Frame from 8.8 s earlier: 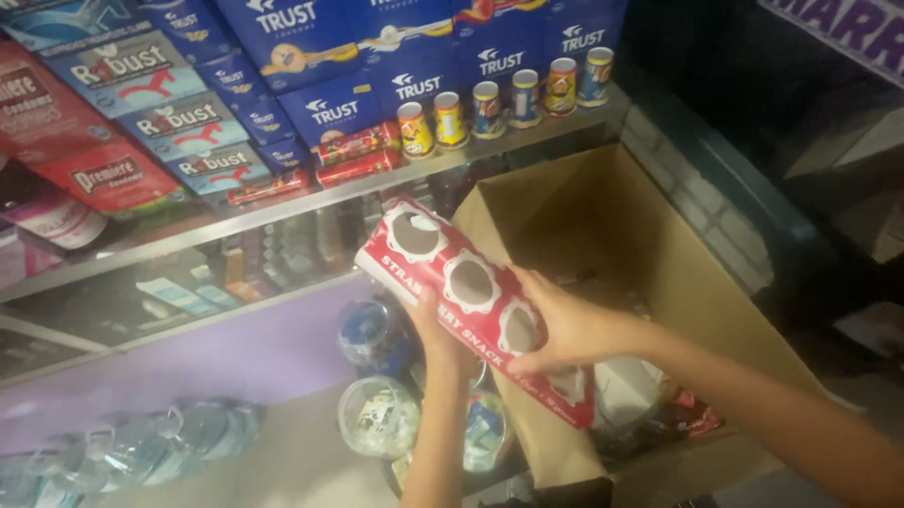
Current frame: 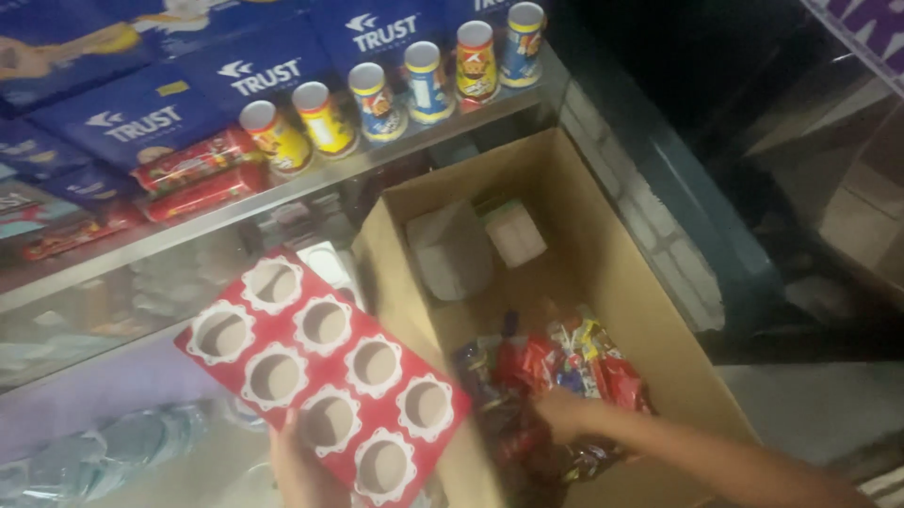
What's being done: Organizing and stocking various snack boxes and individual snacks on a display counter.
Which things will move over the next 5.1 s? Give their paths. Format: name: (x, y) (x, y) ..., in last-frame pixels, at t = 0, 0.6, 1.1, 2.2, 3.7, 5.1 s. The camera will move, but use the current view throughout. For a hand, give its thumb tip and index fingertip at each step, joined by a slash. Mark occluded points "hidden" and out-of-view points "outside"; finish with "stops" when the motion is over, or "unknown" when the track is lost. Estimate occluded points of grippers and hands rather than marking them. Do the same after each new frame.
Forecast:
red cardboard cup tray: (322, 381) (460, 368) (593, 283) (390, 362) (435, 322) (450, 326)
blue snack cup: (377, 102) (377, 102) (377, 102) (377, 102) (379, 126) (332, 343)
red plastic candy tube: (534, 374) (584, 353) (692, 290) hidden hidden hidden
left hand: (298, 406)/(294, 373) (412, 405)/(406, 375) (465, 374)/(442, 331) (406, 400)/(380, 386) (392, 391)/(341, 347) (369, 354)/(323, 339)
right hand: (534, 421)/(516, 404) (559, 365)/(555, 351) (649, 315)/(661, 298) (498, 340)/(482, 328) (386, 138)/(365, 98) (334, 368)/(322, 299)

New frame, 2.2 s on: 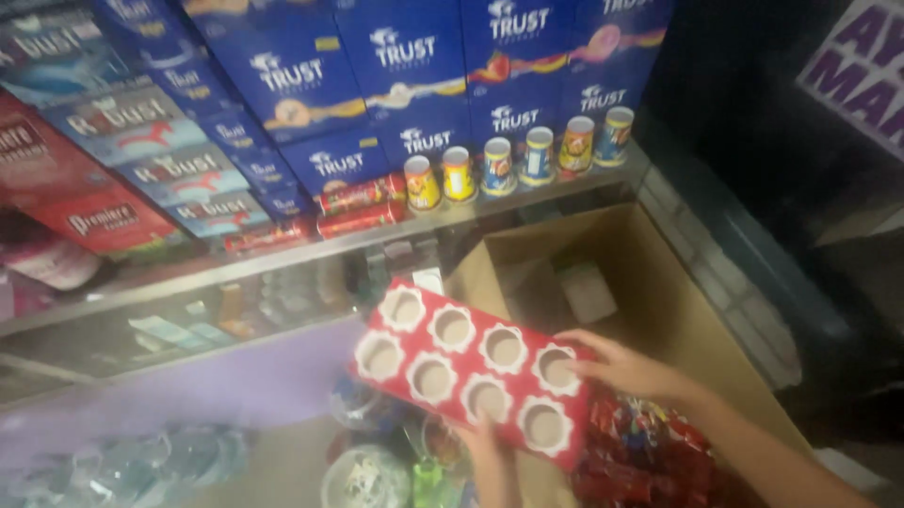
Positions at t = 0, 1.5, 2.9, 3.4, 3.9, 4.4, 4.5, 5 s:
red cardboard cup tray: (469, 370) (514, 338) (530, 339) (527, 336) (529, 336) (539, 336) (540, 336) (529, 330)
blue snack cup: (497, 167) (495, 171) (443, 328) (444, 325) (447, 319) (443, 334) (444, 336) (444, 327)
blue snack cup: (537, 157) (537, 157) (537, 157) (537, 157) (537, 157) (537, 157) (532, 156) (545, 189)
left hand: (475, 412)/(450, 399) (470, 394)/(431, 349) (457, 355)/(418, 338) (462, 358)/(423, 327) (456, 348)/(430, 319) (461, 363)/(440, 323) (462, 368)/(440, 326) (460, 346)/(439, 319)
right hand: (575, 353)/(558, 345) (498, 181)/(487, 151) (439, 351)/(436, 295) (455, 341)/(430, 299) (477, 322)/(448, 278) (540, 164)/(538, 120) (532, 165)/(532, 123) (566, 187)/(551, 191)

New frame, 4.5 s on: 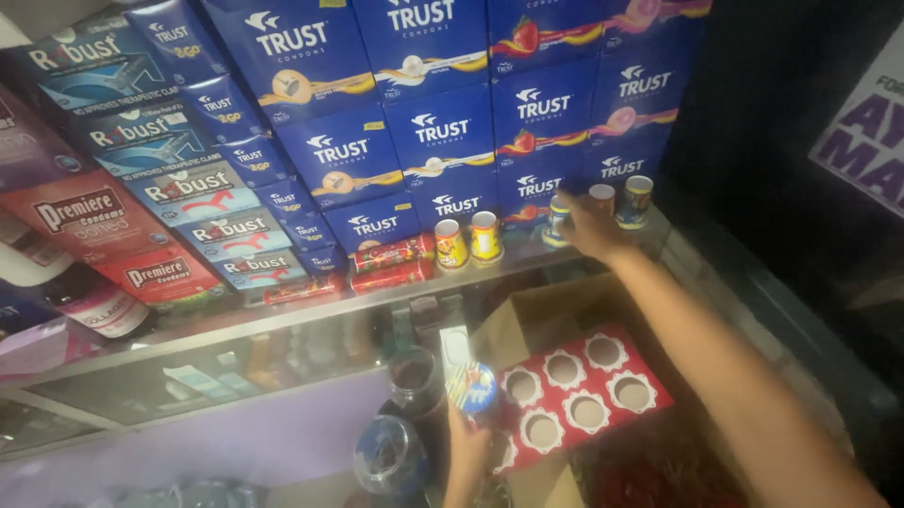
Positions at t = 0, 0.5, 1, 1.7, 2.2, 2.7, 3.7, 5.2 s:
blue snack cup: (559, 219) (573, 249) (547, 342) (535, 373) (526, 374) (529, 376) (533, 365) (527, 371)
yellow snack cup: (602, 202) (602, 202) (602, 202) (602, 202) (602, 202) (602, 202) (602, 202) (609, 241)
blue snack cup: (634, 202) (634, 202) (634, 202) (634, 202) (634, 202) (635, 203) (578, 350) (572, 349)
left hand: (491, 423)/(469, 379) (490, 400)/(469, 372) (494, 404)/(467, 372) (501, 405)/(476, 376) (507, 408)/(478, 382) (507, 403)/(491, 387) (515, 389)/(498, 375) (505, 397)/(491, 386)
right hand: (559, 227)/(559, 189) (593, 248)/(578, 251) (544, 377)/(538, 354) (536, 404)/(522, 358) (559, 378)/(547, 319) (635, 204)/(656, 182) (587, 369)/(560, 333) (614, 249)/(609, 228)

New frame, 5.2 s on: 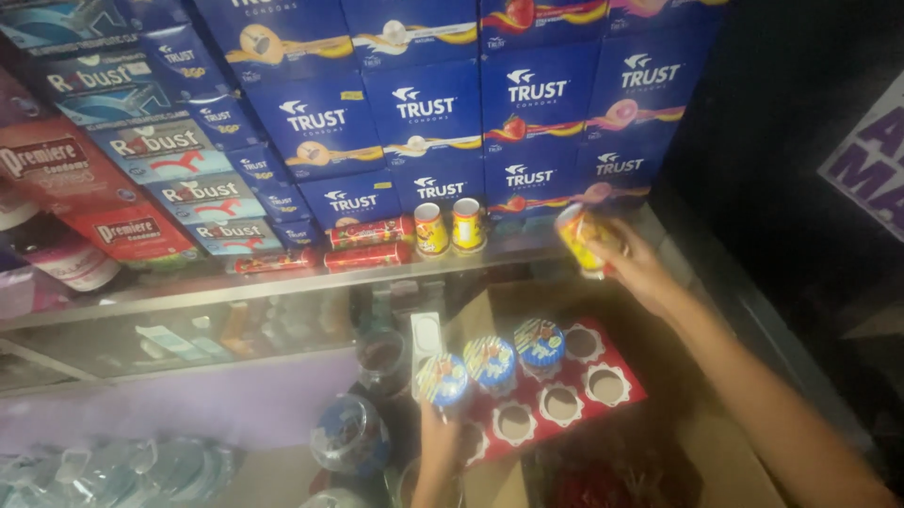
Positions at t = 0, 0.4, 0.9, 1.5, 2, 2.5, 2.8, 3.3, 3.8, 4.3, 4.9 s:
yellow snack cup: (431, 229) (431, 229) (431, 229) (431, 229) (431, 229) (431, 229) (431, 229) (431, 229) (431, 229) (450, 232) (583, 326)
yellow snack cup: (468, 226) (468, 226) (468, 226) (468, 226) (484, 206) (513, 391) (512, 421) (500, 430) (513, 411) (516, 405) (506, 397)
yellow snack cup: (589, 238) (500, 414) (461, 439) (471, 430) (469, 424) (468, 428) (467, 426) (464, 430) (467, 433) (470, 427) (460, 418)
left hand: (464, 389)/(453, 376) (456, 399)/(445, 369) (450, 390)/(447, 371) (448, 392)/(450, 373) (453, 387)/(445, 365) (457, 393)/(444, 368) (459, 393)/(444, 367) (453, 394)/(445, 372) (440, 396)/(451, 377) (446, 393)/(448, 372) (430, 383)/(442, 365)
right hand: (592, 248)/(592, 224) (515, 432)/(483, 372) (476, 461)/(440, 419) (477, 258)/(491, 228) (472, 213)/(491, 198) (524, 403)/(507, 362) (519, 419)/(505, 411) (524, 438)/(481, 403) (455, 287)/(454, 244) (444, 235)/(445, 205) (606, 336)/(569, 325)

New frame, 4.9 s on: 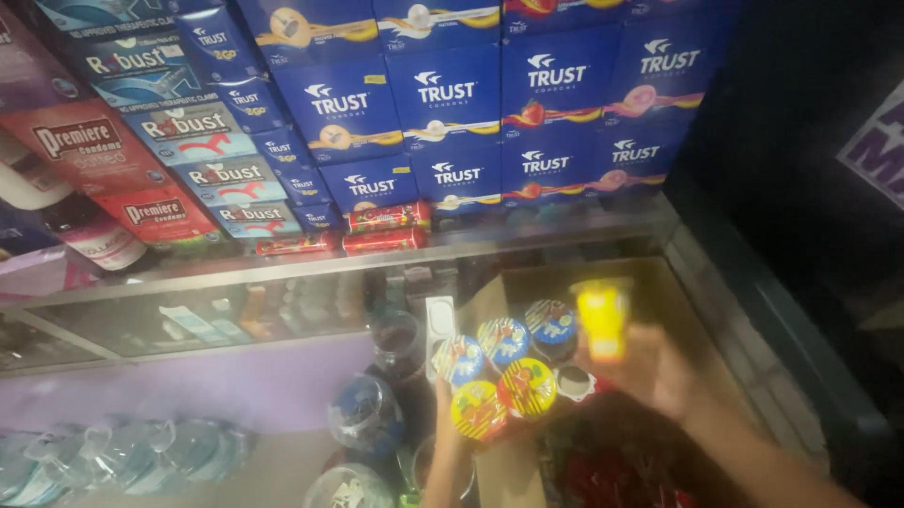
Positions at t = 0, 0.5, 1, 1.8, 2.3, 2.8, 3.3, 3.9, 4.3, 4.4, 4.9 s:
red cardboard cup tray: (551, 373) (554, 375) (553, 378) outside outside outside outside outside outside outside outside
yellow snack cup: (603, 319) (578, 370) (586, 371) (314, 501) outside outside outside outside outside outside outside
yellow snack cup: (527, 388) (530, 392) (536, 393) outside outside outside outside outside outside outside outside
blue snack cup: (459, 361) (459, 363) (465, 363) (171, 480) outside outside outside outside outside outside outside
blue snack cup: (504, 343) (506, 346) (511, 347) (188, 481) outside outside outside outside outside outside outside
yellow snack cup: (479, 409) (480, 412) (485, 411) outside outside outside outside outside outside outside outside
blue snack cup: (551, 326) (553, 329) (557, 330) (249, 448) outside outside outside outside outside outside outside
left hand: (448, 376)/(460, 358) (452, 380)/(465, 364) (469, 382)/(461, 363) outside outside outside outside outside outside outside outside
right hand: (627, 329)/(588, 319) (580, 404)/(599, 349) (632, 339)/(621, 332) (408, 421)/(401, 401) outside outside outside outside outside outside outside

